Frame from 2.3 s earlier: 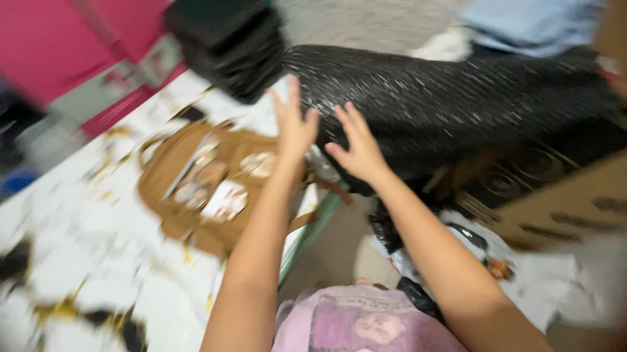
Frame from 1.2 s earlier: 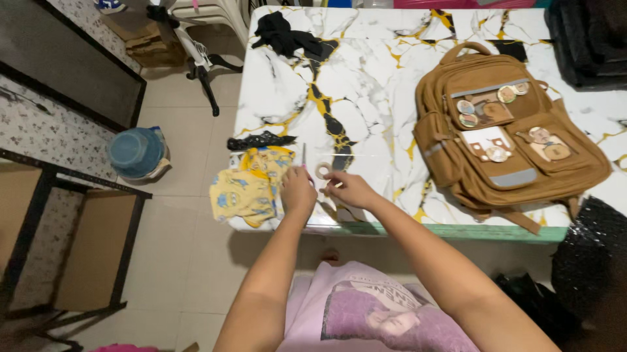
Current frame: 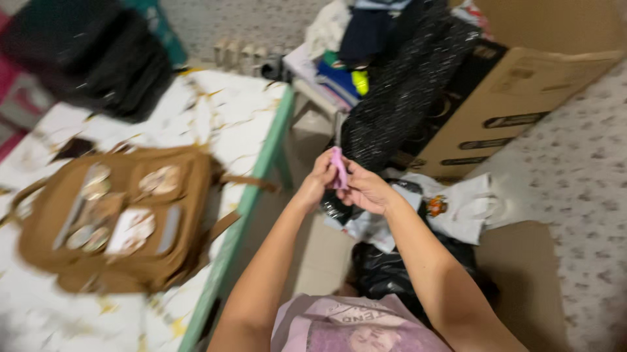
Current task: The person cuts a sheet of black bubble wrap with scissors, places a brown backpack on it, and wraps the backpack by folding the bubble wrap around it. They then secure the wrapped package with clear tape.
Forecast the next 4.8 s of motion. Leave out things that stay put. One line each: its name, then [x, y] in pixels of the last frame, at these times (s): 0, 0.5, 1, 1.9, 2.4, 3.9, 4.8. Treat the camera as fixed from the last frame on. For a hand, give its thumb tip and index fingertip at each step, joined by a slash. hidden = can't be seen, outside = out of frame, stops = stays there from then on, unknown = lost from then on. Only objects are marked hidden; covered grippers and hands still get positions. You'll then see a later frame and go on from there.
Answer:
pink-handled scissors: [337, 162] [460, 84] [477, 59] [517, 44] [546, 29] [563, 54] [567, 47]
black bubble wrap sheet: [407, 93] [407, 93] [435, 93] [435, 85] [475, 92] [459, 55] [470, 83]
left hand: [334, 168]/[337, 154] [410, 96]/[410, 94] [428, 57]/[425, 45] [510, 95]/[513, 79] [488, 53]/[463, 37] [497, 74]/[499, 77] [483, 34]/[471, 42]
right hand: [345, 178]/[337, 161] [446, 101]/[439, 102] [463, 80]/[461, 83] [496, 66]/[506, 58] [516, 47]/[533, 39] [528, 71]/[534, 67] [537, 66]/[548, 59]

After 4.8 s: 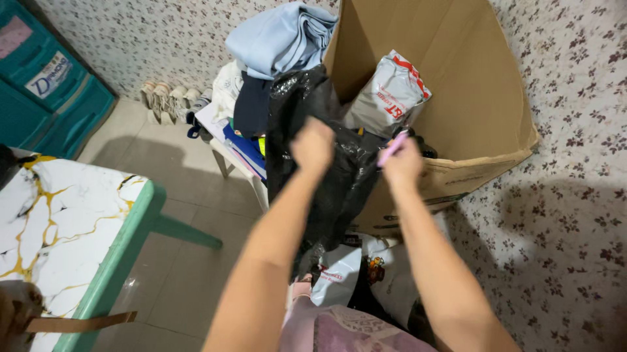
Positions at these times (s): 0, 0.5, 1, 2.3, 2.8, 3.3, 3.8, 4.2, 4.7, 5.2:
pink-handled scissors: [395, 146] [405, 165] [389, 172] [507, 140] [500, 173] [390, 32] [425, 87] [344, 158] [332, 149] [312, 161]
black bubble wrap sheet: [328, 166] [322, 149] [324, 148] [373, 173] [354, 168] [325, 129] [325, 155] [295, 132] [290, 145] [286, 158]
left hand: [321, 123]/[315, 128] [334, 182]/[339, 187] [357, 169]/[360, 174] [323, 139]/[323, 136] [285, 83]/[270, 74] [334, 35]/[340, 51] [319, 74]/[335, 77] [309, 167]/[301, 140] [294, 180]/[311, 171] [274, 147]/[274, 141]
right hand: [385, 152]/[394, 145] [387, 167]/[393, 164] [371, 175]/[373, 174] [484, 141]/[498, 134] [492, 159]/[499, 167] [368, 39]/[387, 27] [395, 102]/[420, 81] [326, 170]/[343, 157] [313, 157]/[335, 150] [298, 158]/[305, 151]

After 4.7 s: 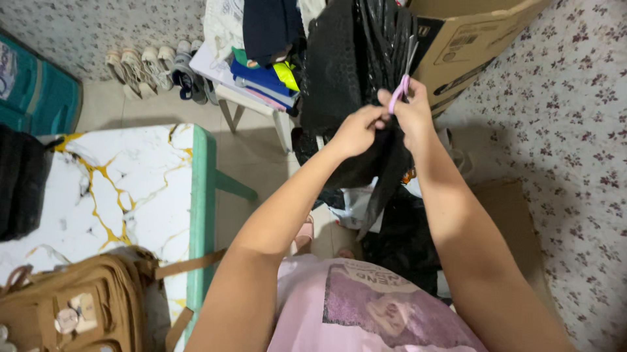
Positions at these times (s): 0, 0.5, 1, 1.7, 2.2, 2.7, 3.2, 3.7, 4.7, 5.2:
pink-handled scissors: [403, 84] [391, 101] [440, 116] [407, 142] [451, 97] [460, 57] [455, 72] [435, 70] [412, 61] [408, 58]
black bubble wrap sheet: [355, 93] [347, 111] [329, 108] [332, 101] [349, 92] [354, 96] [364, 94] [370, 98] [360, 102] [347, 95]
left hand: [368, 129]/[388, 114] [328, 103]/[316, 100] [229, 41]/[209, 14] [396, 130]/[388, 114] [428, 108]/[418, 78] [448, 73]/[414, 50] [402, 76]/[393, 51] [390, 84]/[390, 68] [386, 87]/[388, 71] [384, 66]/[362, 50]
right hand: [385, 98]/[403, 87] [376, 101]/[375, 94] [422, 117]/[430, 111] [389, 156]/[390, 142] [440, 107]/[444, 99] [465, 57]/[458, 67] [461, 68]/[452, 74] [447, 78]/[439, 76] [417, 65]/[420, 70] [413, 64]/[412, 66]

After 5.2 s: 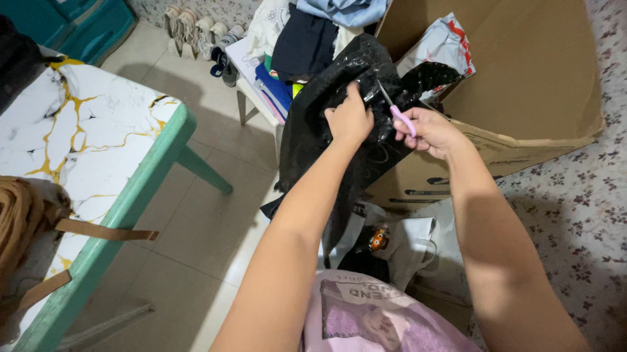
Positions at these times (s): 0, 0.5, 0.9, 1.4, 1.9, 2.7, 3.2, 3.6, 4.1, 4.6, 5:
pink-handled scissors: [397, 112] [386, 103] [383, 110] [380, 100] [386, 106] [386, 102] [382, 106] [371, 99] [375, 104] [371, 85] [353, 91]
black bubble wrap sheet: [328, 122] [325, 126] [337, 143] [325, 136] [329, 128] [337, 139] [335, 144] [332, 149] [324, 151] [329, 158] [317, 177]
left hand: [373, 110]/[358, 86] [366, 108]/[361, 105] [367, 116]/[352, 77] [364, 113]/[361, 102] [357, 96]/[355, 78] [361, 84]/[349, 79] [355, 84]/[347, 81] [353, 84]/[345, 84] [335, 98]/[325, 81] [340, 108]/[339, 96] [317, 112]/[317, 99]
right hand: [398, 120]/[399, 121] [383, 108]/[388, 111] [383, 106]/[382, 120] [380, 103]/[382, 111] [385, 111]/[387, 116] [383, 103]/[388, 113] [380, 115]/[383, 116] [367, 98]/[369, 106] [370, 100]/[370, 107] [361, 91]/[367, 95] [345, 81]/[342, 81]

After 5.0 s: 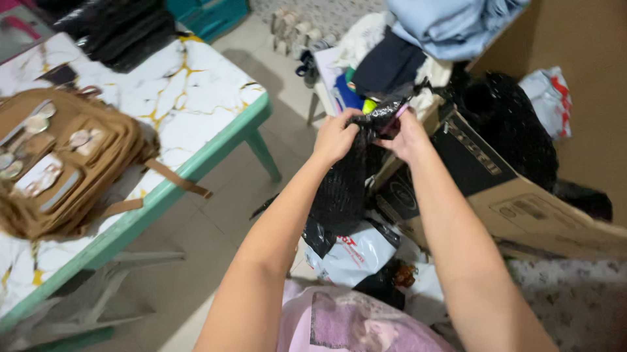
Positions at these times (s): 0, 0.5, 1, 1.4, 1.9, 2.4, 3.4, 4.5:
pink-handled scissors: [399, 113] [338, 142] [118, 135] outside outside outside outside outside
black bubble wrap sheet: [341, 186] [254, 184] [90, 249] outside outside outside outside outside
left hand: [356, 126]/[360, 113] [211, 144]/[223, 129] [94, 217]/[64, 182] outside outside outside outside outside
right hand: [394, 102]/[392, 102] [331, 135]/[335, 127] [114, 152]/[109, 134] outside outside outside outside [19, 196]/[32, 181]

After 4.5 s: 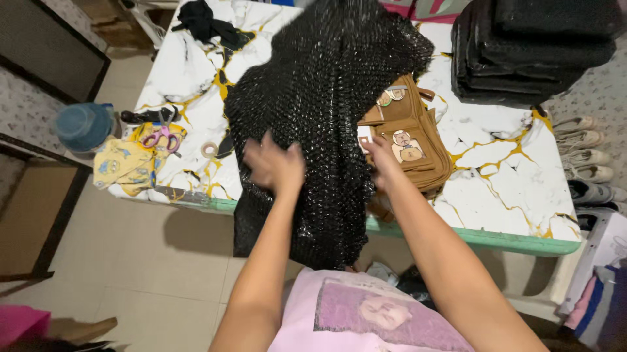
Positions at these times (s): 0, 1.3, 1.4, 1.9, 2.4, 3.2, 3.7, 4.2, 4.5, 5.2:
black bubble wrap sheet: [313, 127] [304, 140] [303, 148] [325, 134] [352, 157] [353, 177] [384, 161] [369, 153] [367, 148] [397, 161]
brown backpack: [407, 142] [407, 142] [407, 142] [426, 146] [497, 160] [562, 198] [562, 198] [535, 192] [538, 189] outside
left hand: [296, 145]/[264, 130] [399, 196]/[391, 144] [393, 190]/[383, 143] [384, 176]/[381, 163] [401, 141]/[388, 138] [340, 194]/[312, 178] [411, 161]/[406, 148] [473, 199]/[461, 161] [465, 185]/[449, 147] [428, 143]/[436, 127]
right hand: [365, 146]/[373, 137] [403, 128]/[410, 115] [414, 129]/[419, 118] [432, 156]/[434, 162] [543, 187]/[560, 198] [440, 156]/[432, 135] [469, 109]/[499, 67] [535, 191]/[590, 196] [562, 177]/[583, 174] outside

